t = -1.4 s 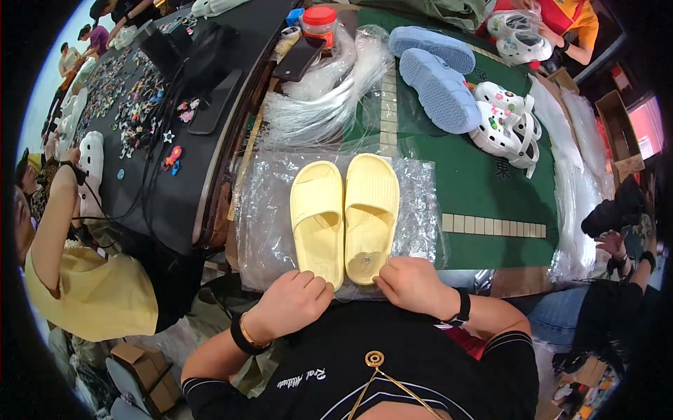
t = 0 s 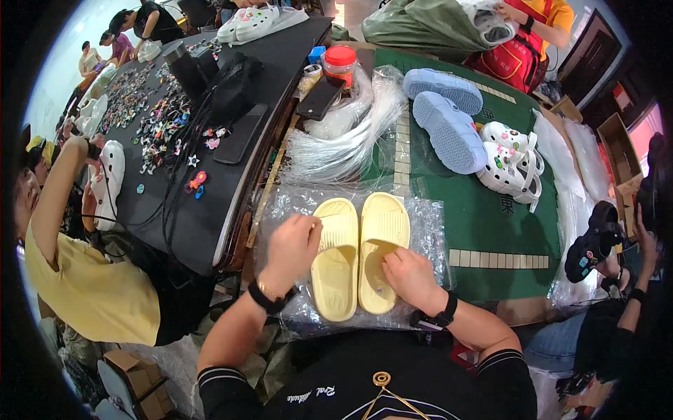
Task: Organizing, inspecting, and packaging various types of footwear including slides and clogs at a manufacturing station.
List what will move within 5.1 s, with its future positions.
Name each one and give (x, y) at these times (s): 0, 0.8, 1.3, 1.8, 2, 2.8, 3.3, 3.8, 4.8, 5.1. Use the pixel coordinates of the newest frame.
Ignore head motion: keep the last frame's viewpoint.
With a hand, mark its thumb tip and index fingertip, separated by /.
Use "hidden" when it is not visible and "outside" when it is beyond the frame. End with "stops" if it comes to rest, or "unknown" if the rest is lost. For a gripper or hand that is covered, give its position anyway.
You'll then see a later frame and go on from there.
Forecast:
left hand: (319, 227)/(316, 225) (317, 207)/(315, 207) (323, 206)/(319, 206) (340, 216)/(339, 214) (345, 219)/(343, 216) (344, 219)/(343, 217) (344, 220)/(344, 218) (346, 222)/(344, 219) (292, 274)/(292, 249) (295, 279)/(294, 250)
right hand: (385, 265)/(393, 267) (395, 258)/(393, 245) (396, 209)/(399, 201) (371, 213)/(371, 207) (360, 219)/(360, 214) (360, 221)/(361, 218) (362, 221)/(362, 219) (360, 223)/(360, 220) (335, 274)/(356, 273) (365, 259)/(374, 262)

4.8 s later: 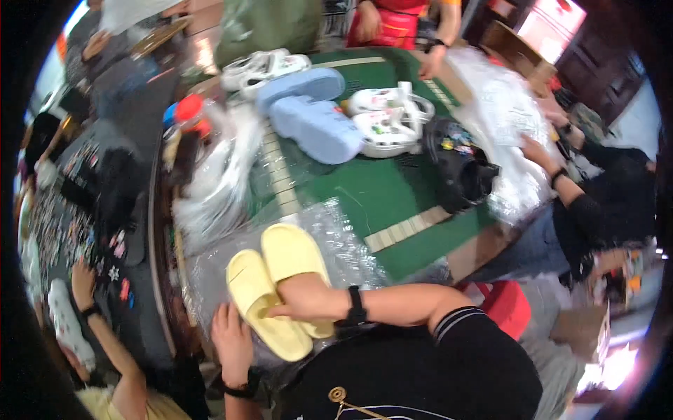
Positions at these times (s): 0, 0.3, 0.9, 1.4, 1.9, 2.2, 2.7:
pair of yellow slides: (280, 291) (290, 283) (395, 211) stops
light blue clog with charms: (317, 129) (317, 129) (317, 129) (317, 129) (319, 128) (325, 127) (288, 158)
left hand: (245, 327)/(232, 305) (250, 329)/(234, 306) (255, 321)/(229, 295) (244, 320)/(222, 292) (244, 338)/(225, 311) (265, 348)/(248, 322) (270, 349)/(255, 324)
right hand: (274, 313)/(295, 301) (291, 288)/(303, 285) (353, 264)/(362, 230) (349, 277)/(358, 247) (345, 152)/(361, 127) (349, 129)/(367, 127) (288, 158)/(299, 128)

